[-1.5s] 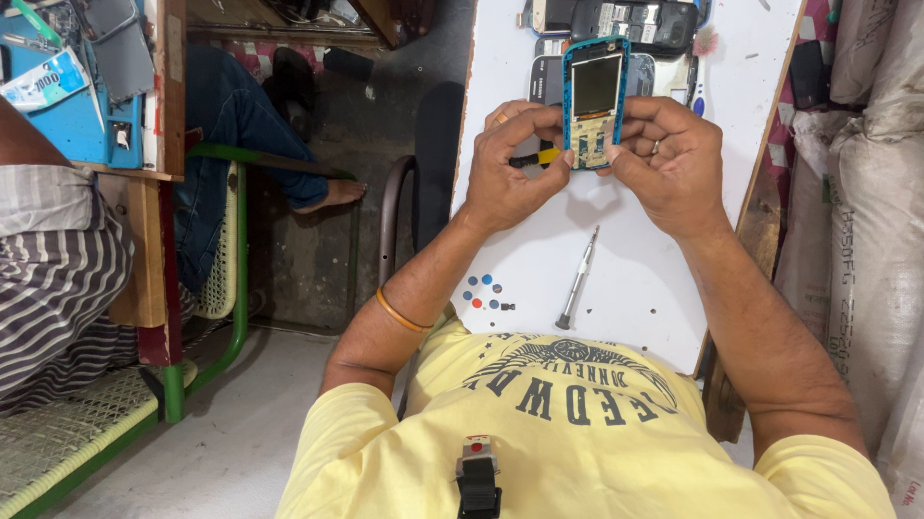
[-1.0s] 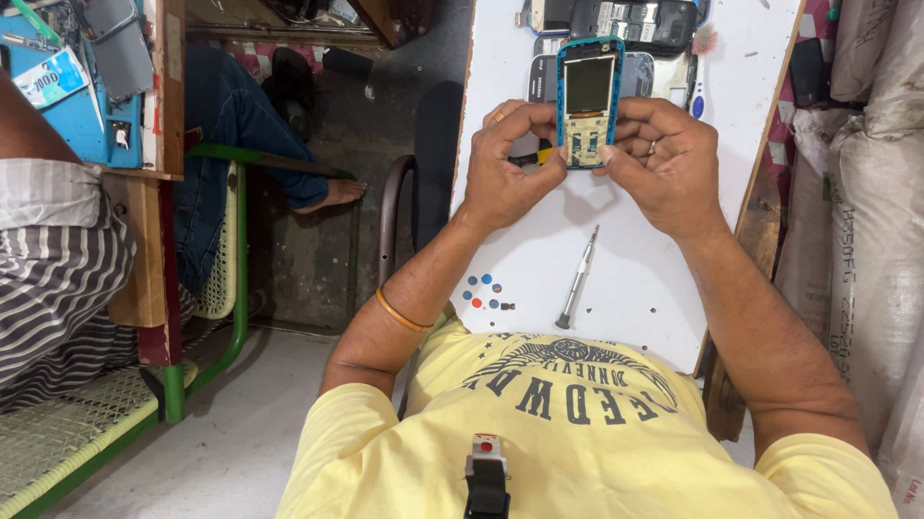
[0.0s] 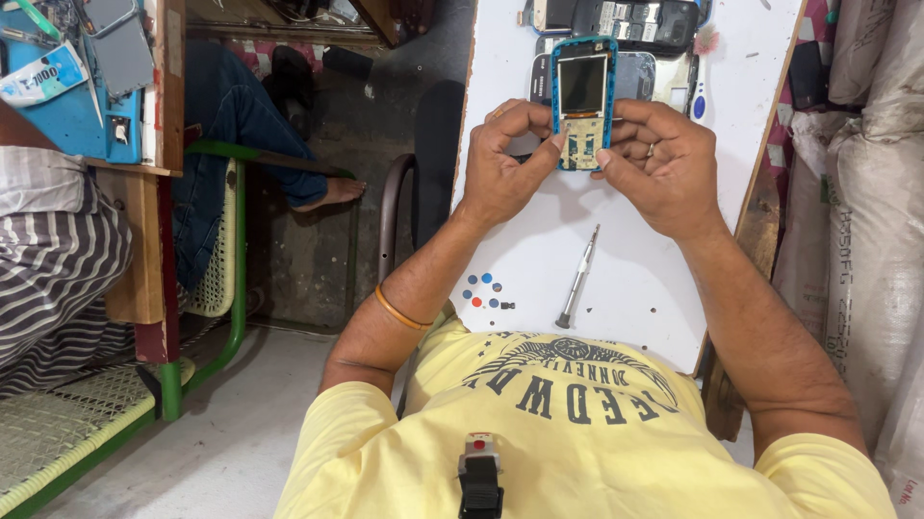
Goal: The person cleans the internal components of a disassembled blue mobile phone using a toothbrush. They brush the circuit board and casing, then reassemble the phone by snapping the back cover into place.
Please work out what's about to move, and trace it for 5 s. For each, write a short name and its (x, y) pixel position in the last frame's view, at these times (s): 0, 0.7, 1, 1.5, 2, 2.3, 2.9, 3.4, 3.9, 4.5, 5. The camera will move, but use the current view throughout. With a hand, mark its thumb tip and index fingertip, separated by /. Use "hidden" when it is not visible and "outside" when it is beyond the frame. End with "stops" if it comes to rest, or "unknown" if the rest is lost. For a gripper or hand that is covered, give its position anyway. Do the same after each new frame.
blue disassembled mobile phone: (582, 104) (585, 103) (585, 104) (596, 97) (608, 101) (613, 102) (617, 88) (605, 85) (587, 93) (592, 84) (599, 80)
left hand: (561, 137)/(560, 132) (567, 142)/(566, 128) (567, 143)/(565, 131) (569, 145)/(570, 113) (577, 155)/(575, 117) (577, 151)/(577, 113) (580, 165)/(577, 97) (567, 154)/(567, 91) (555, 147)/(563, 122) (558, 148)/(564, 113) (561, 155)/(563, 103)
right hand: (602, 153)/(603, 109) (604, 151)/(605, 106) (604, 151)/(605, 107) (619, 138)/(615, 95) (621, 132)/(614, 103) (624, 131)/(620, 107) (627, 125)/(624, 96) (614, 137)/(615, 91) (599, 154)/(602, 96) (604, 147)/(609, 91) (609, 141)/(618, 83)

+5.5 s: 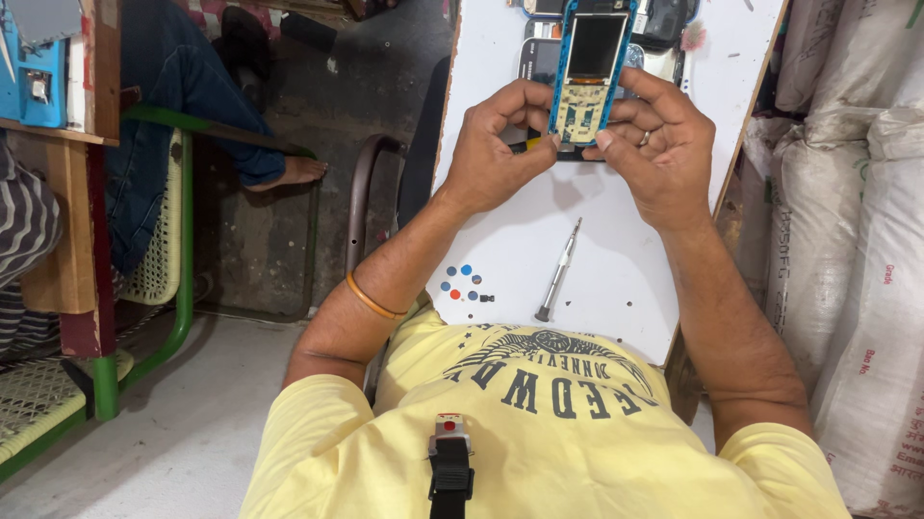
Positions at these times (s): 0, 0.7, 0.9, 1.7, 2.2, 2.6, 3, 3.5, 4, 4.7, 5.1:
blue disassembled mobile phone: (591, 68) (602, 72) (603, 73) (604, 71) (604, 70) (606, 72) (609, 75) (612, 80) (602, 76) (598, 75) (606, 72)
left hand: (557, 140)/(564, 108) (569, 150)/(572, 111) (569, 149)/(573, 112) (572, 147)/(574, 108) (571, 147)/(576, 108) (573, 148)/(576, 106) (575, 152)/(578, 111) (578, 151)/(582, 119) (575, 139)/(575, 82) (556, 114)/(568, 75) (566, 130)/(570, 75)
right hand: (604, 134)/(618, 71) (609, 135)/(624, 68) (610, 137)/(623, 69) (609, 136)/(616, 76) (609, 136)/(617, 77) (601, 140)/(620, 75) (599, 140)/(620, 78) (600, 137)/(610, 103) (595, 136)/(609, 76) (592, 134)/(626, 58) (598, 129)/(634, 59)

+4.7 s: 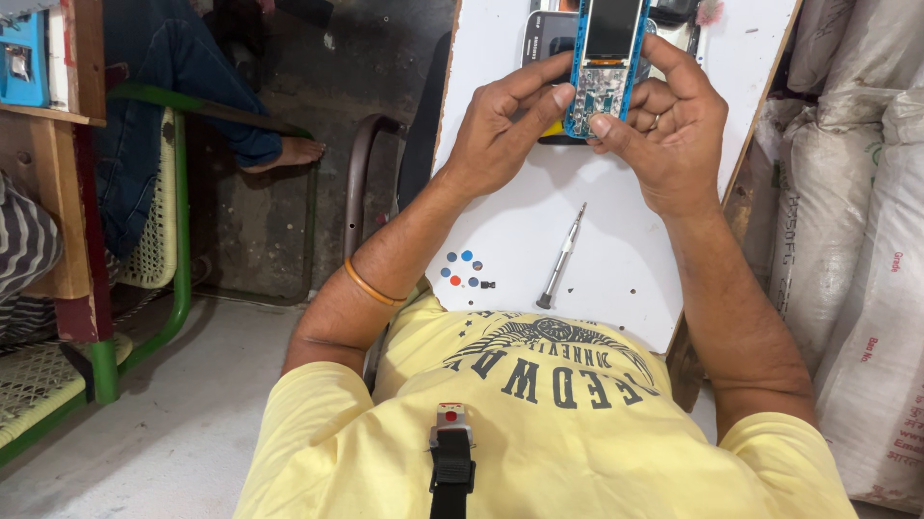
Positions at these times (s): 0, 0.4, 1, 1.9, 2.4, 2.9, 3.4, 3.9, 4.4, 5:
blue disassembled mobile phone: (608, 56) (615, 53) (619, 51) (628, 49) (615, 59) (606, 68) (613, 63) (612, 67) (608, 60) (593, 71)
left hand: (563, 98)/(576, 56) (573, 114)/(578, 57) (575, 121)/(579, 55) (572, 111)/(585, 57) (564, 122)/(582, 73) (565, 124)/(578, 92) (561, 124)/(579, 94) (564, 126)/(581, 94) (569, 113)/(581, 74) (573, 105)/(576, 96)
right hand: (600, 118)/(636, 38) (607, 113)/(645, 40) (609, 113)/(650, 40) (610, 111)/(658, 37) (601, 117)/(646, 47) (593, 126)/(636, 59) (598, 123)/(641, 57) (597, 125)/(640, 57) (597, 120)/(638, 40) (591, 131)/(623, 59)

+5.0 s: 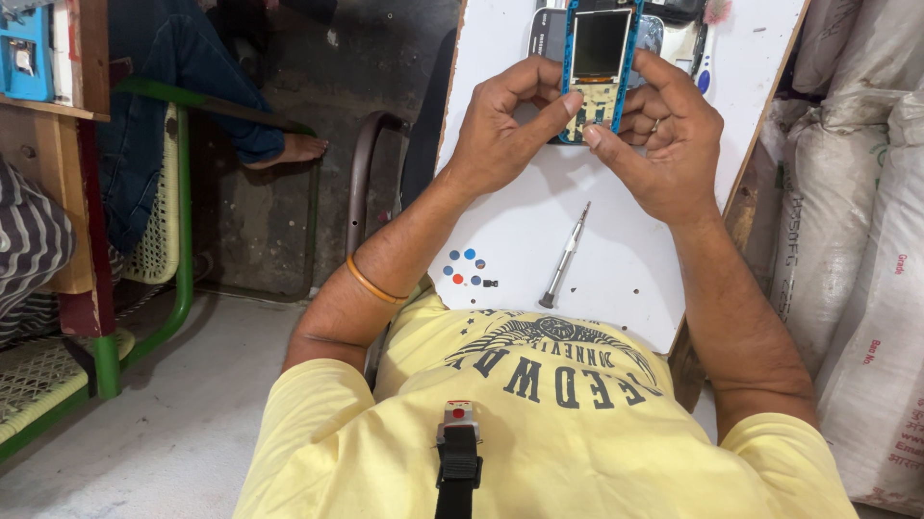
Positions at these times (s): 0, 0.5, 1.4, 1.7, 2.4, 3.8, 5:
blue disassembled mobile phone: (598, 69) (617, 80) (618, 75) (617, 71) (620, 85) (517, 23) (504, 31)
yellow and black screwdriver: (564, 125) (564, 125) hidden hidden hidden (556, 135) (554, 149)
left hand: (578, 104)/(581, 94) (591, 128)/(596, 102) (586, 119)/(594, 84) (583, 116)/(590, 78) (587, 126)/(594, 89) (499, 52)/(513, 44) (481, 50)/(496, 9)
right hand: (595, 129)/(629, 57) (616, 111)/(641, 58) (619, 111)/(636, 59) (631, 102)/(636, 58) (632, 108)/(640, 73) (561, 160)/(563, 144) (568, 155)/(570, 140)

